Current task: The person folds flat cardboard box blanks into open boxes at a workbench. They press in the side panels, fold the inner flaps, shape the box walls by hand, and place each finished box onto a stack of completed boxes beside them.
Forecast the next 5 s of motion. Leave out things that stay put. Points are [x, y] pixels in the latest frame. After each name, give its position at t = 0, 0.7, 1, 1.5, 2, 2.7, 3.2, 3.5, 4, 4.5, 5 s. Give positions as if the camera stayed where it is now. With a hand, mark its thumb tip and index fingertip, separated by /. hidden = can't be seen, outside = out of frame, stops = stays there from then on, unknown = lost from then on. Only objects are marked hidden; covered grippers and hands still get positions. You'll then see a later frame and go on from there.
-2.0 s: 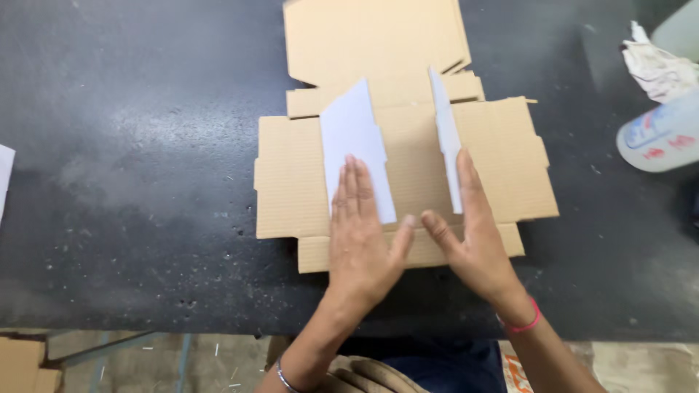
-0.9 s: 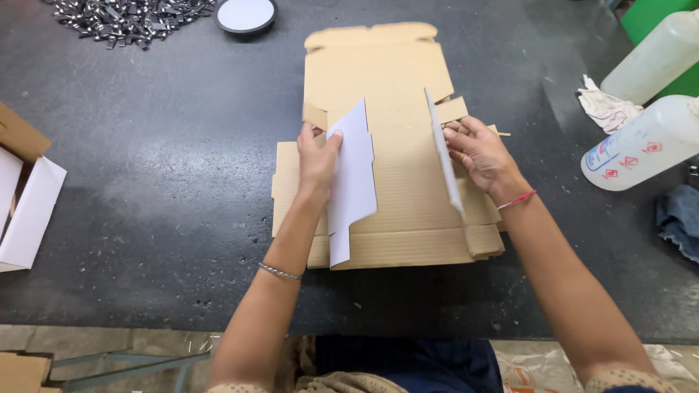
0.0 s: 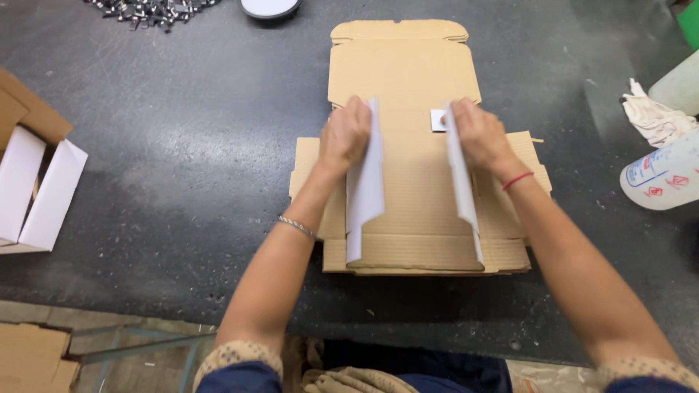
brown and white cardboard box blank: [412, 158] [410, 167] [413, 167] [411, 163] [405, 164] [423, 164] [421, 162] [422, 167] [429, 172] [436, 171] [429, 174]
left hand: [366, 104]/[363, 116] [343, 242]/[313, 232] [354, 244]/[339, 231] [344, 247]/[325, 208] [366, 261]/[378, 227] [309, 232]/[306, 211] [333, 95]/[355, 102] [322, 112]/[359, 127] [350, 132]/[341, 134] [394, 155]/[356, 131] [366, 167]/[347, 148]
right hand: [452, 105]/[452, 121] [533, 216]/[540, 216] [486, 242]/[500, 235] [488, 246]/[507, 205] [448, 267]/[459, 226] [466, 234]/[447, 220] [463, 237]/[443, 225] [457, 236]/[438, 227] [443, 245]/[394, 221] [432, 242]/[421, 238] [430, 243]/[420, 232]

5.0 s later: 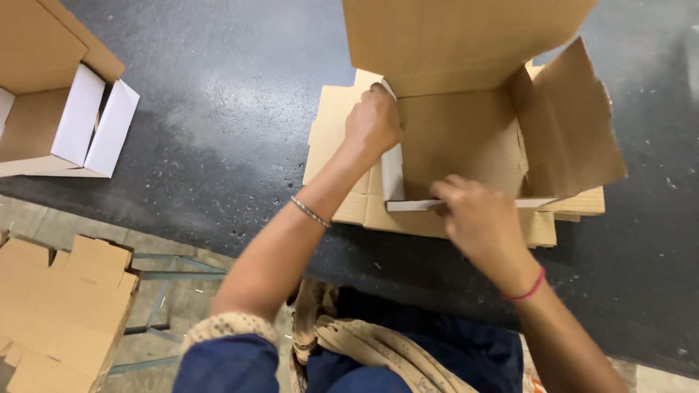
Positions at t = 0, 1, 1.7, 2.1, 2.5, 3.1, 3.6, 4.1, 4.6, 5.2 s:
brown and white cardboard box blank: [459, 133] [449, 125] [429, 116] [431, 119] [430, 118] [441, 134] [455, 159] [404, 134] [32, 123] [19, 100]
left hand: [394, 122]/[376, 100] [366, 147]/[357, 100] [529, 192]/[530, 84] [524, 192]/[527, 85] [519, 181]/[520, 75] [481, 117]/[507, 70] [522, 122]/[525, 119] [474, 212]/[478, 200] [138, 197]/[153, 173] [4, 128]/outside
right hand: [445, 207]/[436, 194] [403, 193]/[406, 185] [575, 141]/[593, 112] [570, 153]/[580, 119] [537, 129]/[537, 111] [490, 159]/[530, 137] [519, 149]/[541, 132] [509, 147]/[518, 155] [508, 139]/[498, 137] [502, 157]/[497, 154]

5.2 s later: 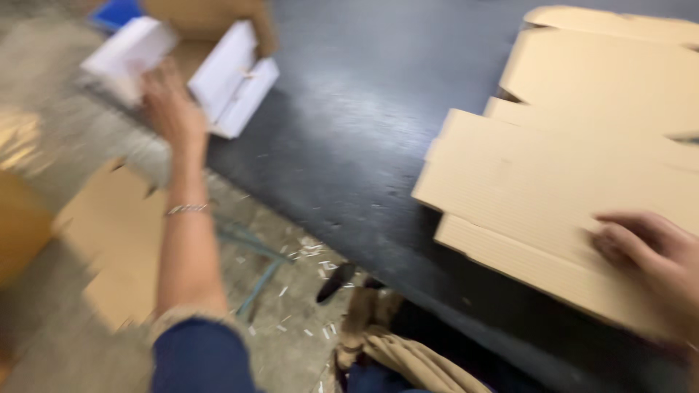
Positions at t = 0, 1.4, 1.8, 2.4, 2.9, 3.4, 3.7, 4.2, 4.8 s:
brown and white cardboard box blank: [197, 60] [222, 47] stops
brown and white cardboard box blank: [579, 175] [579, 175] [579, 175] [579, 175] [579, 175] [571, 177] [587, 177] [581, 169] [552, 137]
left hand: [175, 79]/[159, 37] [543, 378]/[570, 359] unknown
right hand: [615, 232]/[606, 226] outside outside outside outside outside outside outside [687, 241]/[698, 216]

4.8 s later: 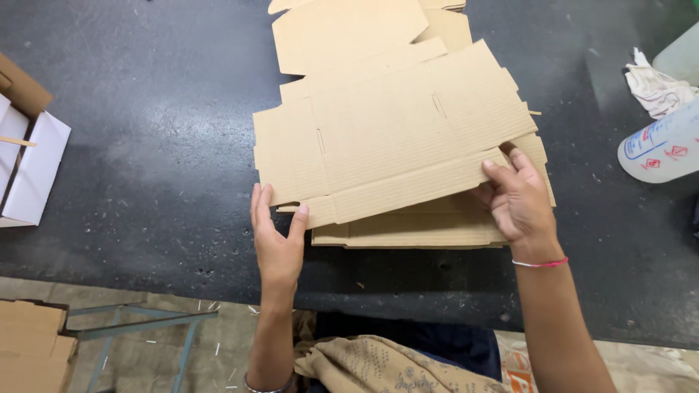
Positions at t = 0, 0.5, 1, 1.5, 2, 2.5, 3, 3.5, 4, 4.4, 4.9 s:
brown and white cardboard box blank: [377, 109] [378, 132] [391, 132] [418, 132] [416, 142] [422, 135] [416, 143] [413, 135] [415, 144] stops
left hand: [302, 206]/[266, 184] [299, 218]/[300, 206] [307, 194]/[311, 181] [426, 207]/[395, 152] [358, 104]/[341, 103] [364, 101]/[341, 81] [382, 105]/[381, 98] [333, 46]/[352, 77] [366, 222]/[330, 210] [346, 207]/[330, 206] [342, 220]/[318, 192]
right hand: [490, 160]/[492, 137] [496, 206]/[507, 173] [499, 196]/[505, 173] [424, 201]/[455, 152] [503, 114]/[486, 113] [479, 106]/[477, 102] [443, 110]/[448, 100] [479, 62]/[461, 88] [495, 222]/[526, 202] [499, 208]/[520, 205] [502, 218]/[516, 195]

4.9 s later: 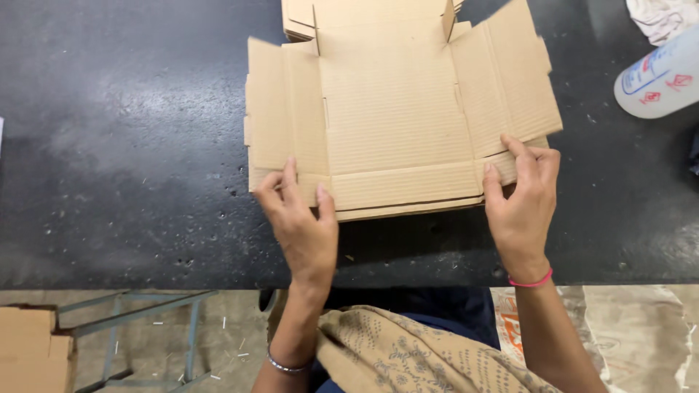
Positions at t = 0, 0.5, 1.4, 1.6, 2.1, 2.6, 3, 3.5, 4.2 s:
brown and white cardboard box blank: [393, 93] [392, 90] [392, 94] [391, 92] [387, 95] [392, 98] [384, 87] stops
left hand: [323, 188]/[294, 161] [324, 186]/[294, 159] [459, 165]/[478, 128] [459, 168]/[478, 131] [411, 164]/[419, 128] [285, 148]/[243, 125] [285, 162]/[243, 123] [236, 105]/[269, 89] [252, 20]/[298, 7]
right hand: [491, 168]/[504, 141] [483, 172]/[497, 131] [490, 175]/[531, 163] [485, 173]/[521, 164] [472, 192]/[491, 179] [317, 202]/[321, 164] [404, 212]/[407, 170] [434, 161]/[422, 153] [432, 170]/[420, 161]

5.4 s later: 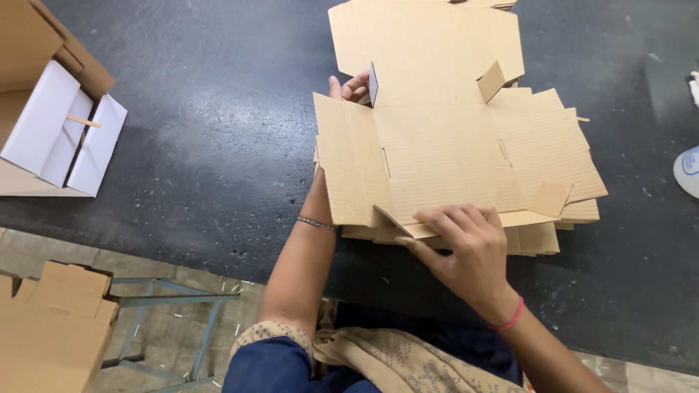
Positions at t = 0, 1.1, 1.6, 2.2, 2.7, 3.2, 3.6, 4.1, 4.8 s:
brown and white cardboard box blank: [440, 136] [447, 140] [442, 151] [445, 149] [450, 150] [458, 148] [460, 142] [457, 129] [459, 132]
left hand: [333, 79]/[373, 76] [326, 72]/[363, 77] [354, 116]/[373, 102] [376, 141]/[370, 103] [387, 138]/[367, 113] [403, 137]/[373, 109] [387, 141]/[357, 121] [448, 187]/[444, 175] [434, 181]/[437, 177]
right hand: [409, 238]/[422, 219] [393, 234]/[413, 215] [396, 237]/[412, 213] [397, 235]/[410, 210] [417, 229]/[414, 220] [410, 232]/[429, 194] [432, 208]/[425, 178] [468, 201]/[464, 181] [448, 207]/[465, 182]

